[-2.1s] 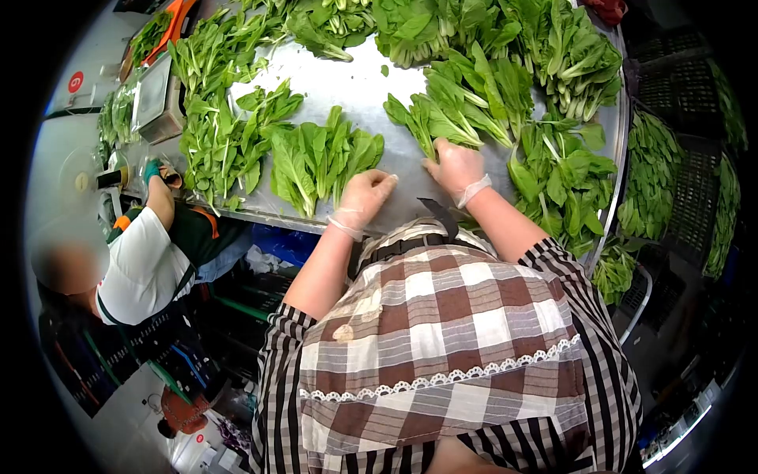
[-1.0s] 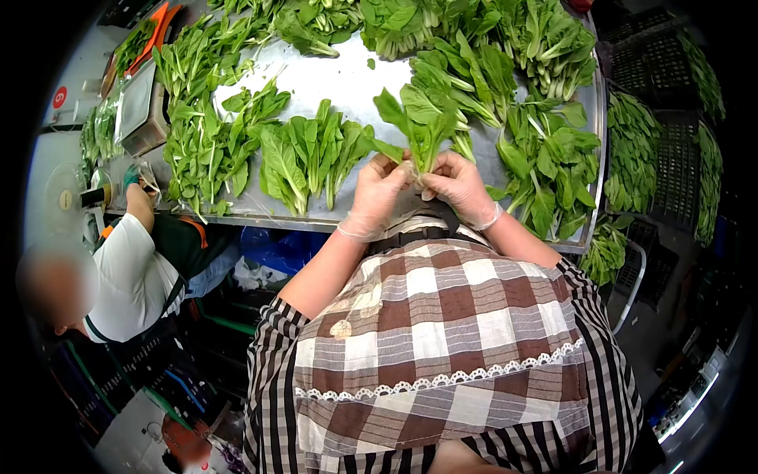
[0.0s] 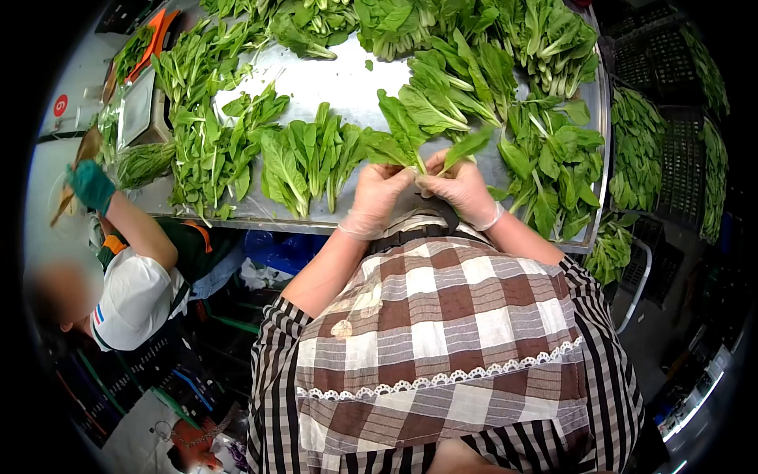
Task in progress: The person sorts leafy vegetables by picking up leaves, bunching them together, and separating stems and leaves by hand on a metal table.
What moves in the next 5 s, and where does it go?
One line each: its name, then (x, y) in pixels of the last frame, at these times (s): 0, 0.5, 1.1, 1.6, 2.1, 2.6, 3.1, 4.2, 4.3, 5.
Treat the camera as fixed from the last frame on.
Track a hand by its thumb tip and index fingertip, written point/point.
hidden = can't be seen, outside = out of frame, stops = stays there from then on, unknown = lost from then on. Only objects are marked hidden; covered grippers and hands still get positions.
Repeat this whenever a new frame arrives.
leafy green stalk: (405, 137) (411, 142) (412, 145) (565, 160) hidden hidden hidden hidden hidden hidden
bunch of leafy greens: hidden hidden hidden hidden hidden (437, 117) (435, 120) (413, 149) (413, 158) (375, 155)
left hand: (413, 171)/(416, 163) (413, 173)/(416, 164) (415, 174)/(414, 162) (433, 171)/(432, 166) (450, 179)/(447, 178) (423, 180)/(425, 181) (431, 167)/(433, 160) (439, 175)/(434, 162) (443, 178)/(440, 165) (409, 161)/(407, 155)
right hand: (424, 177)/(429, 173) (428, 173)/(426, 173) (426, 180)/(422, 177) (548, 178)/(547, 175) (603, 223)/(603, 216) (461, 135)/(474, 130) (466, 156)/(463, 158) (449, 179)/(447, 178) (456, 182)/(455, 182) (461, 147)/(466, 140)

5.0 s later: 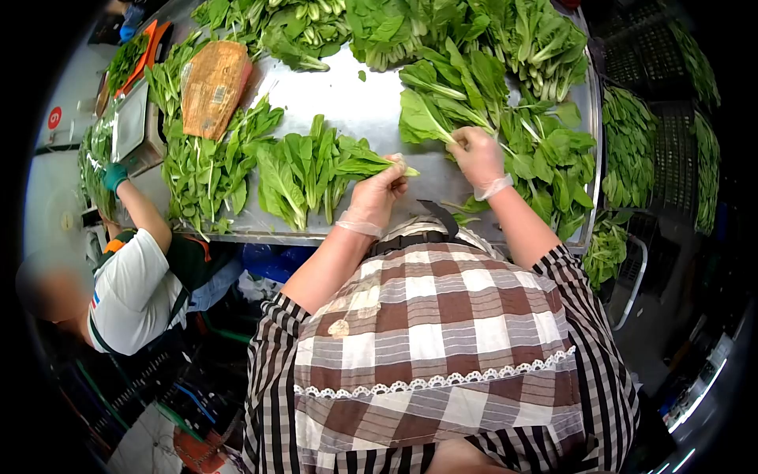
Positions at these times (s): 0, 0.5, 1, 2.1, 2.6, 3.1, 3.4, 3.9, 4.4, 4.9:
bunch of leafy greens: (367, 161) (385, 145) (376, 151) (372, 145) (364, 151) (375, 152) (378, 147) (369, 146) (369, 150) (385, 142)
left hand: (401, 166)/(399, 159) (411, 168)/(412, 157) (402, 162)/(401, 153) (415, 167)/(409, 154) (398, 159)/(397, 153) (410, 172)/(414, 158) (409, 170)/(406, 152) (405, 164)/(402, 149) (401, 163)/(403, 153) (410, 164)/(413, 164)
right hand: (451, 146)/(456, 139) (433, 172)/(428, 169) (500, 168)/(495, 165) (426, 174)/(429, 173) (433, 170)/(428, 168) (430, 179)/(420, 180) (424, 181)/(419, 178) (428, 181)/(421, 170) (430, 183)/(419, 172) (461, 131)/(462, 123)

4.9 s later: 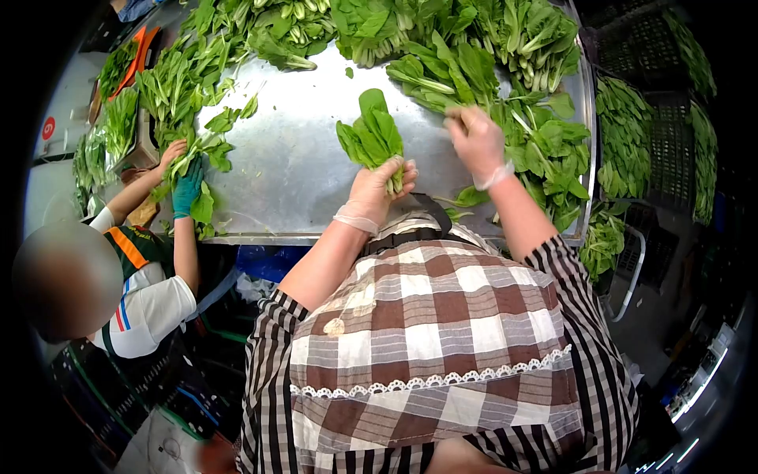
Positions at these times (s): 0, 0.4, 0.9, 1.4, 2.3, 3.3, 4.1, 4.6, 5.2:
bunch of leafy greens: (373, 137) (377, 139) (345, 131) (352, 129) (373, 126) (390, 129) (357, 133) (366, 122) (363, 131)
leafy green stalk: (419, 81) (413, 79) (397, 103) (409, 121) (427, 120) (611, 193) hidden hidden hidden
leafy green stalk: hidden hidden hidden hidden hidden (457, 119) (441, 105) (422, 109) (429, 112)
left hand: (399, 159)/(403, 159) (407, 168)/(406, 166) (387, 143)/(386, 138) (403, 156)/(395, 142) (415, 160)/(417, 144) (417, 157)/(416, 147) (391, 148)/(391, 142) (413, 158)/(409, 148) (402, 154)/(401, 153)
right hand: (449, 124)/(451, 116) (446, 96)/(451, 88) (429, 143)/(430, 137) (407, 171)/(413, 167) (422, 168)/(425, 162) (576, 194)/(583, 192) (468, 142)/(474, 138) (419, 161)/(424, 155) (416, 161)/(419, 145)

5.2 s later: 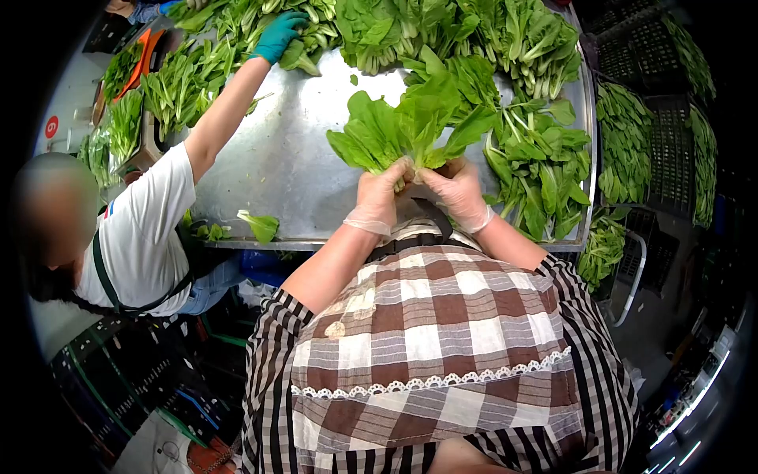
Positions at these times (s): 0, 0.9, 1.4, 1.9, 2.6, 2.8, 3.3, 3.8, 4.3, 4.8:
bunch of leafy greens: (367, 139) (359, 134) (368, 130) (383, 137) (358, 143) (357, 140) (358, 131) (354, 137) (322, 137) (353, 132)
leafy green stalk: (432, 121) (428, 122) (484, 122) (620, 241) hidden hidden hidden hidden hidden hidden
leafy green stalk: hidden hidden (435, 109) (435, 109) (435, 105) (418, 98) (407, 109) (431, 116) (425, 109) (486, 98)
left hand: (406, 162)/(405, 161) (407, 162)/(401, 146) (413, 158)/(407, 149) (414, 159)/(411, 152) (394, 157)/(391, 152) (396, 157)/(394, 152) (403, 163)/(401, 154) (397, 158)/(398, 156) (375, 148)/(370, 143) (395, 151)/(392, 150)
right hand: (420, 169)/(423, 153) (420, 171)/(423, 157) (456, 158)/(453, 148) (620, 252)/(632, 256) (464, 139)/(473, 134) (432, 146)/(437, 144) (413, 165)/(413, 161) (420, 160)/(417, 155) (423, 159)/(425, 152) (490, 151)/(491, 148)

